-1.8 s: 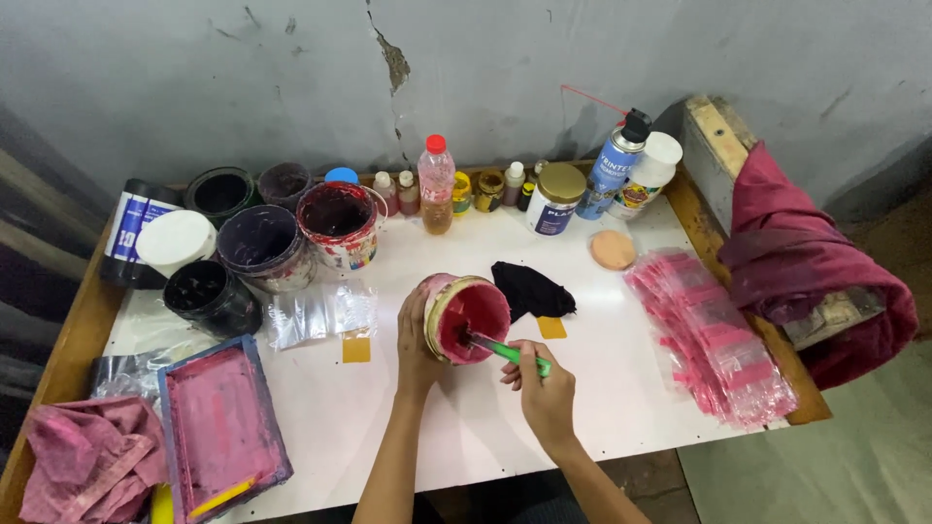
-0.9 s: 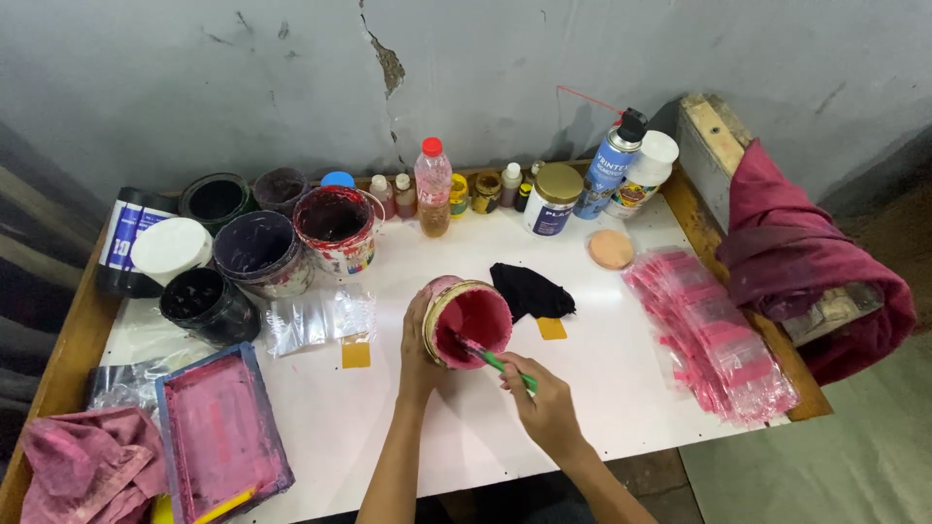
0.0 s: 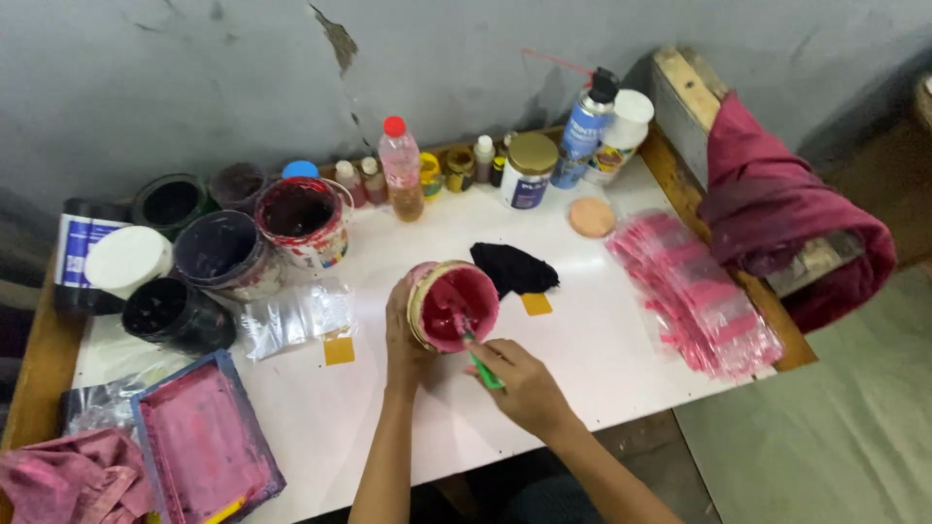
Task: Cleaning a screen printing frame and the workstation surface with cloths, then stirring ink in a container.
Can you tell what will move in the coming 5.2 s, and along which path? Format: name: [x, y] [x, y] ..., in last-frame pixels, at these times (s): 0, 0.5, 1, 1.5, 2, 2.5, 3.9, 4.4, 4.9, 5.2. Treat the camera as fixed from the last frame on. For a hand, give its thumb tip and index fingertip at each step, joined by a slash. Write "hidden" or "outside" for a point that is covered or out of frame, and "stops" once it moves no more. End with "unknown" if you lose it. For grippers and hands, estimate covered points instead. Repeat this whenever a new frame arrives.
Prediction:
green-handled spatula: [473, 346] [478, 341] [473, 359] [494, 335] [494, 332] [499, 331] [487, 333] [489, 323] [486, 345] [495, 324]
right hand: [469, 375]/[465, 340] [477, 354]/[465, 335] [465, 371]/[454, 350] [495, 348]/[484, 328] [522, 329]/[501, 325] [527, 348]/[512, 326] [484, 351]/[471, 322] [487, 331]/[477, 312] [499, 342]/[484, 339] [510, 327]/[498, 319]

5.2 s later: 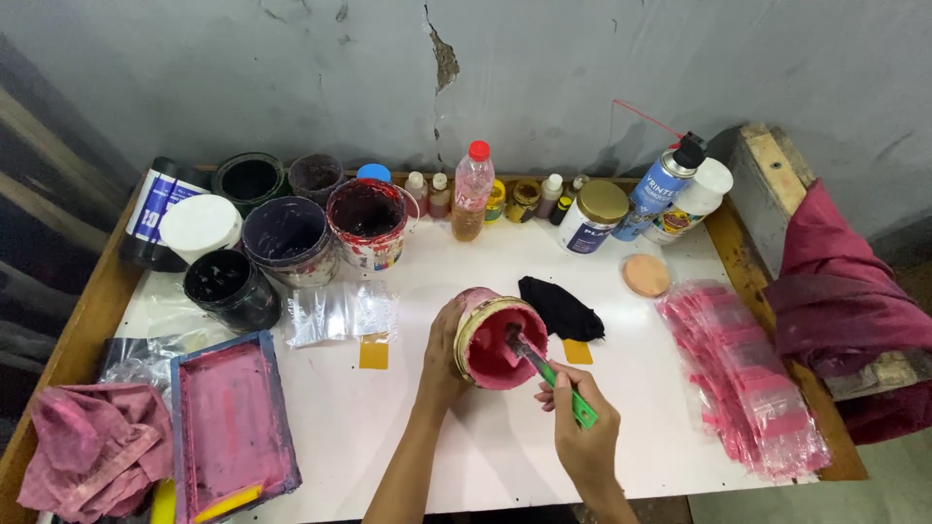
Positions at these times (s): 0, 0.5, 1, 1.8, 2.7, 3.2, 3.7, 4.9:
green-handled spatula: [545, 371] [529, 391] [537, 394] [528, 410] [515, 384] [495, 391] [520, 384] [527, 378]
right hand: [560, 378]/[548, 366] [544, 391]/[529, 389] [541, 403]/[534, 390] [535, 418]/[527, 408] [518, 401]/[509, 379] [491, 409]/[479, 376] [513, 406]/[512, 375] [534, 390]/[524, 369]

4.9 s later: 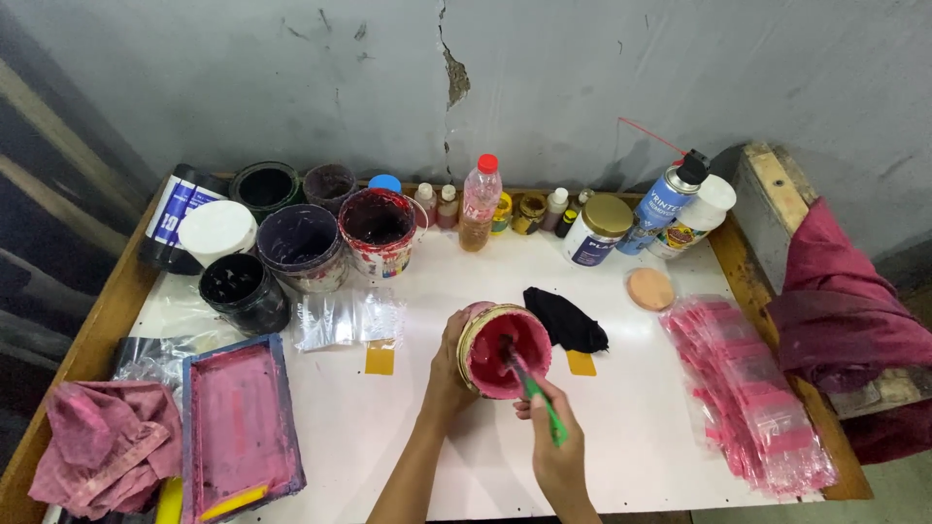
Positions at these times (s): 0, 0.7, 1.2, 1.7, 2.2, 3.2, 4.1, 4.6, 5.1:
green-handled spatula: [532, 387] [527, 377] [513, 383] [522, 381] [531, 393] [544, 400] [538, 400] [540, 381] [556, 373]
left hand: [505, 376]/[465, 316] [458, 335]/[468, 312] [505, 371]/[465, 316] [510, 379]/[469, 321] [510, 381]/[473, 322] [504, 374]/[475, 322] [501, 369]/[476, 324] [508, 377]/[463, 316] [504, 366]/[461, 312]
right hand: [538, 398]/[528, 378] [530, 387]/[525, 361] [532, 412]/[502, 387] [549, 408]/[515, 384] [553, 426]/[523, 401] [546, 416]/[541, 391] [540, 420]/[533, 400] [577, 386]/[559, 383] [618, 383]/[582, 378]

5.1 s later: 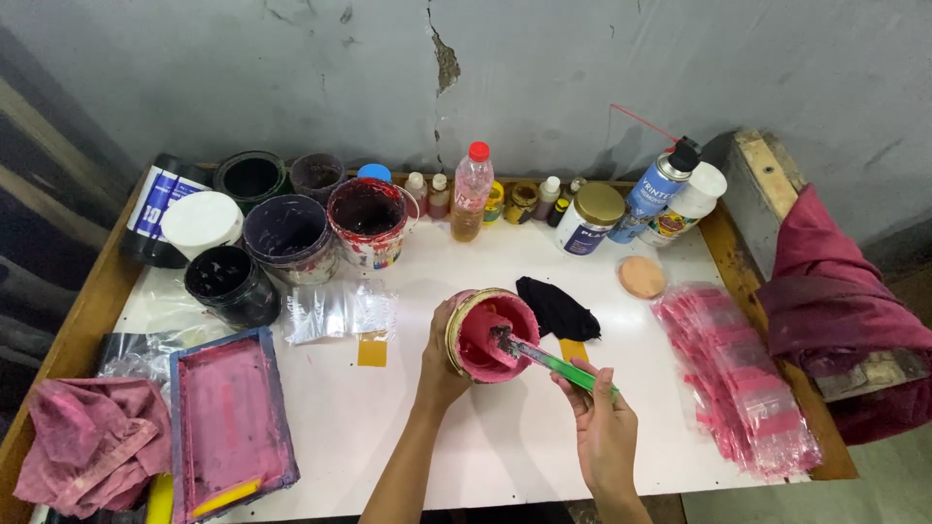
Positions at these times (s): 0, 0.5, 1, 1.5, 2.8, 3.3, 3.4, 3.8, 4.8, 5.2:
green-handled spatula: [548, 361] [548, 357] [527, 365] [527, 371] [540, 361] [536, 381] [538, 377] [535, 384] [537, 385] [537, 366]
left hand: [496, 356]/[451, 302] [498, 358]/[452, 303] [497, 365]/[454, 307] [498, 363]/[456, 308] [494, 354]/[454, 306] [495, 360]/[466, 312] stops
right hand: [609, 370]/[573, 365] [579, 372]/[569, 361] [531, 384]/[525, 363] [534, 399]/[523, 378] [579, 375]/[560, 363] [570, 382]/[546, 376] [575, 382]/[551, 374] [570, 393]/[550, 385] [563, 391]/[546, 385] [547, 391]/[540, 383]

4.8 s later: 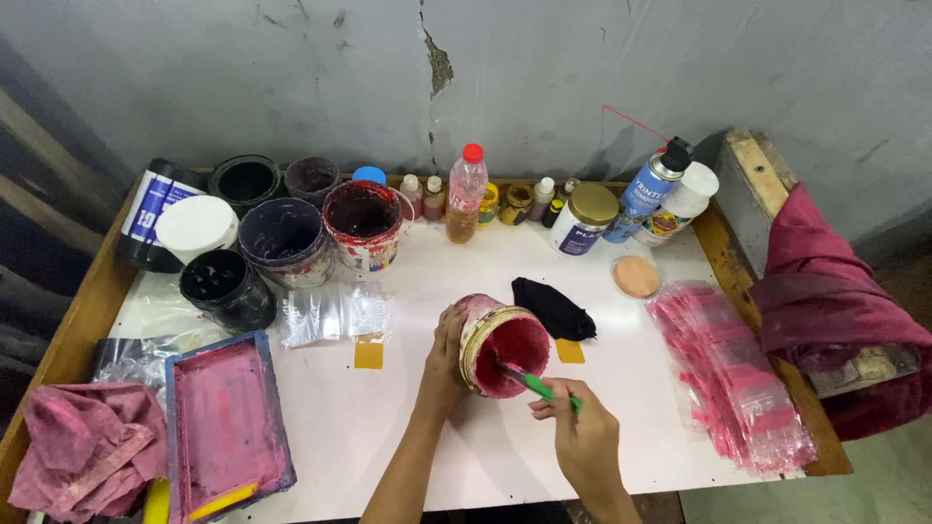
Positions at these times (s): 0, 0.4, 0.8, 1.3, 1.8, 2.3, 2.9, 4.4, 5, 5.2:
small tub of pink ink: [502, 346] [502, 344] [491, 336] [493, 339] [502, 343] [500, 342] [496, 343] [492, 338] [488, 335] [483, 326]
green-handled spatula: [533, 384] [533, 365] [526, 360] [497, 387] [533, 372] [543, 367] [513, 383] [501, 387] [504, 353] [498, 352]
left hand: [490, 360]/[464, 315] [487, 359]/[461, 314] [489, 357]/[448, 305] [494, 361]/[454, 306] [501, 366]/[464, 311] [497, 357]/[458, 313] [498, 365]/[454, 310] [498, 358]/[454, 306] [491, 349]/[446, 308] [486, 347]/[442, 303]
right hand: [559, 389]/[543, 384] [543, 390]/[537, 382] [539, 391]/[531, 375] [506, 423]/[496, 410] [536, 389]/[531, 367] [577, 368]/[558, 363] [529, 394]/[513, 379] [510, 416]/[500, 404] [515, 384]/[499, 367] [504, 388]/[494, 372]

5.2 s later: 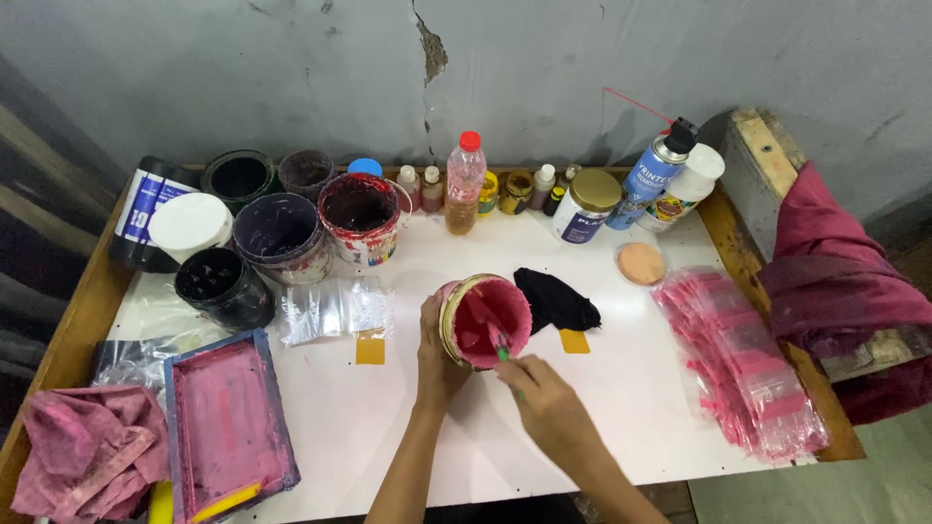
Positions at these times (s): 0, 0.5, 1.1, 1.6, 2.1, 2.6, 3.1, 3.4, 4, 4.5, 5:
small tub of pink ink: [484, 320] [486, 330] [494, 339] [481, 322] [477, 320] [481, 325] [485, 327] [491, 333] [497, 337] [501, 339] [492, 336]
green-handled spatula: [499, 346] [528, 358] [514, 374] [534, 355] [535, 360] [523, 363] [530, 362] [531, 358] [529, 361] [530, 365] [536, 350]
left hand: [488, 341]/[441, 298] [493, 354]/[443, 300] [496, 363]/[449, 308] [506, 358]/[447, 297] [497, 356]/[439, 297] [493, 351]/[440, 299] [495, 350]/[443, 301] [497, 354]/[447, 305] [500, 359]/[457, 309] [497, 353]/[462, 310] [492, 349]/[456, 305]
right hand: [506, 383]/[495, 367] [557, 359]/[540, 353] [523, 375]/[507, 369] [585, 368]/[565, 362] [576, 387]/[558, 373] [549, 392]/[539, 375] [556, 390]/[545, 372] [542, 385]/[534, 364] [539, 391]/[531, 378] [537, 388]/[529, 384] [568, 344]/[552, 343]

